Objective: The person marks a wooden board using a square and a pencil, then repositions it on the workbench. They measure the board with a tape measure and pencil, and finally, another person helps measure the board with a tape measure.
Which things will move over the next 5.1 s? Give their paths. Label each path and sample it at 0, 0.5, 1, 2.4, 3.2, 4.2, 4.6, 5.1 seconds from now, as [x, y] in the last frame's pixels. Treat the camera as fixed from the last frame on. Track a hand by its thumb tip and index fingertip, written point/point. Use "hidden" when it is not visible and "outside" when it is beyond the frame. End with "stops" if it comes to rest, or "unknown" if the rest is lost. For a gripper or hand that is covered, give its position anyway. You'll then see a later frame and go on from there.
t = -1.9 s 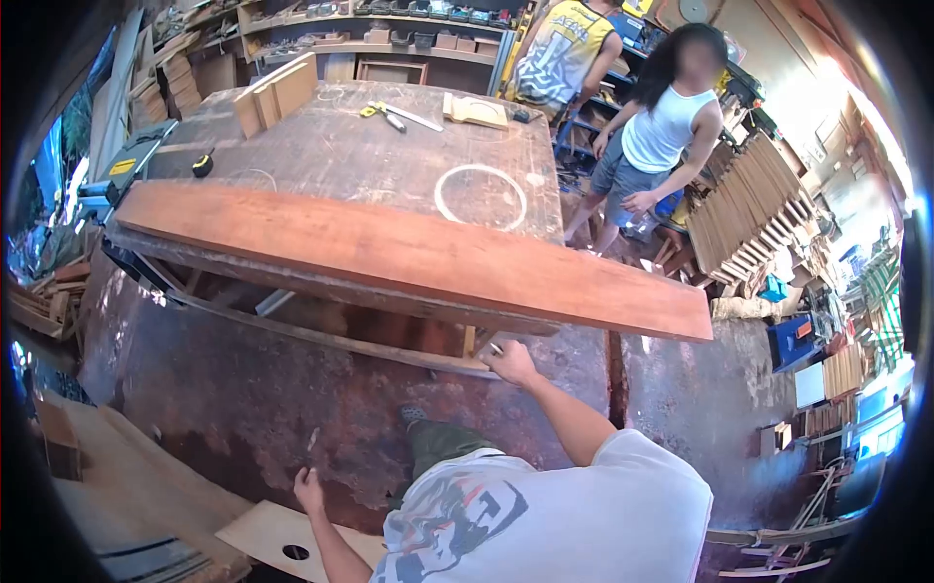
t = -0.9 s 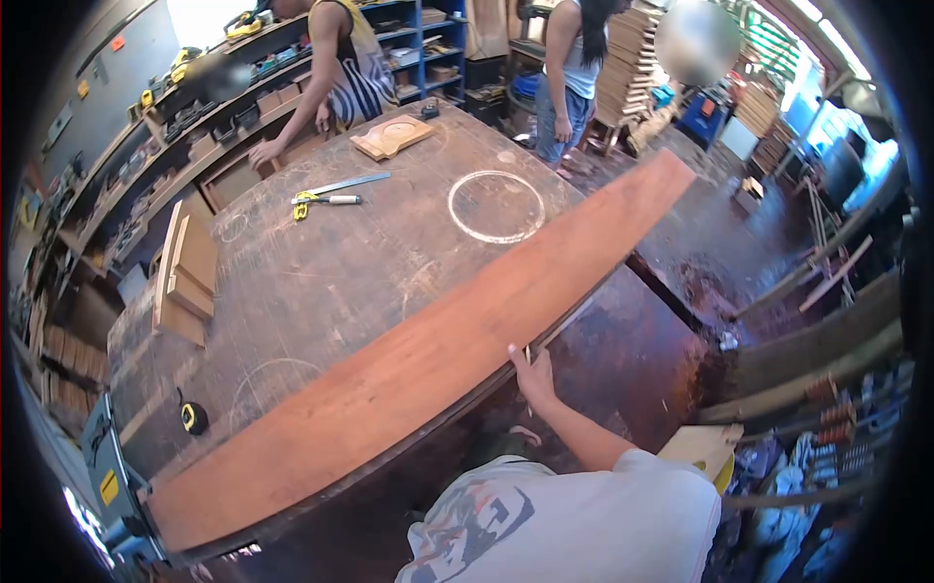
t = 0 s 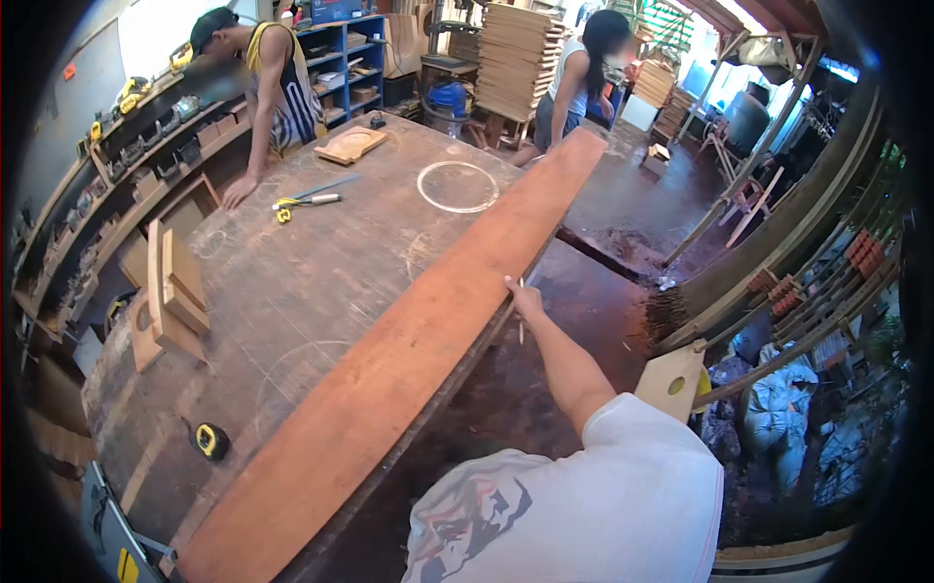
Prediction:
long reddish wooden board: [435, 324] [431, 325] [431, 331] [331, 447] [505, 319] stops
yellow and black tape measure: [210, 440] [210, 440] [210, 440] [210, 440] [210, 435] [373, 430] [324, 412] [331, 418]
light-colored pencil: [521, 321] [519, 320] [517, 321] [520, 325] hidden [619, 384] [568, 255] [478, 251]
left hand: [242, 532]/[247, 533] [246, 531]/[252, 533] [223, 536]/[232, 539] outside [212, 417]/[194, 412] [386, 415]/[340, 417] [334, 409]/[295, 394] [336, 407]/[306, 406]
right hand: [505, 275]/[509, 293] [506, 276]/[512, 291] [507, 277]/[511, 291] [515, 274]/[509, 282] [582, 494]/[591, 499] [617, 389]/[622, 389] [559, 253]/[558, 244] [473, 269]/[470, 250]

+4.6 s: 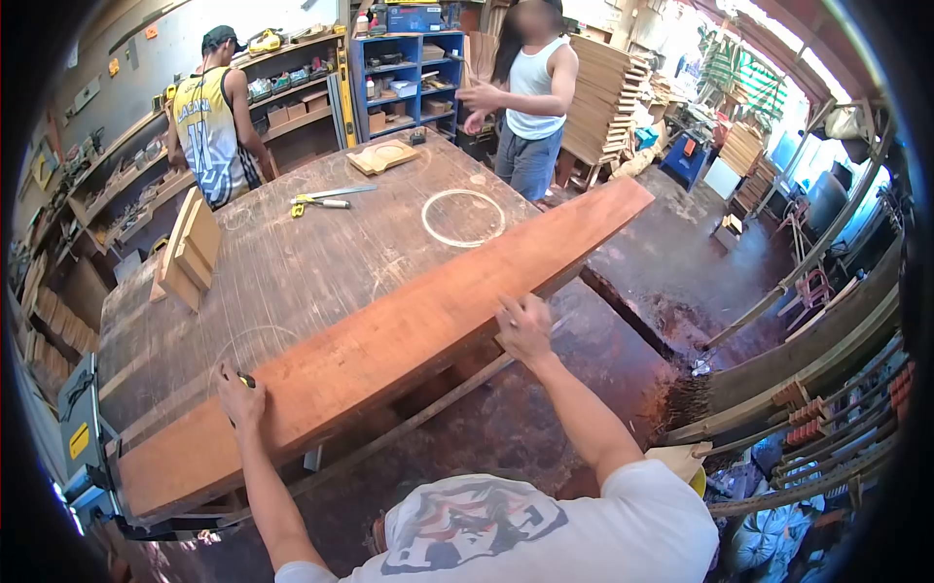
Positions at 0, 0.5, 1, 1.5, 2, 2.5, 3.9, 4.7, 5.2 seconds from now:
yellow and black tape measure: [244, 382] [239, 387] [240, 386] [240, 386] [240, 386] [239, 386] [242, 382] [239, 383] [221, 355]
light-colored pencil: [511, 316] [423, 287] [424, 289] [424, 290] [424, 290] hidden hidden hidden [364, 285]
right hand: [499, 312]/[503, 301] [413, 304]/[416, 285] stops

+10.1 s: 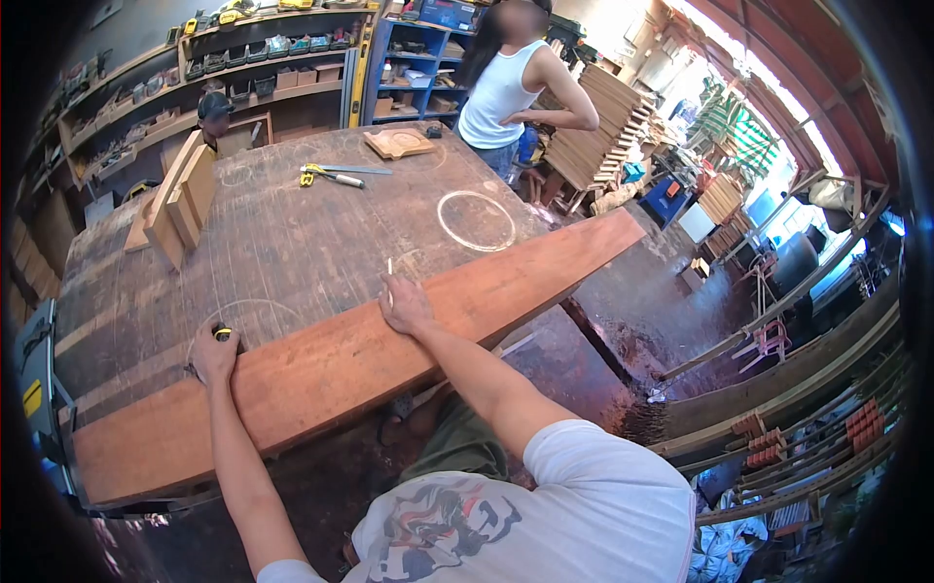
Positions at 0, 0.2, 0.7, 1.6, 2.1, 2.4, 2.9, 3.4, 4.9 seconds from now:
light-colored pencil: [390, 275] [390, 276] [390, 277] [389, 277] [390, 276] [390, 270] [389, 281] [388, 280] [391, 298]

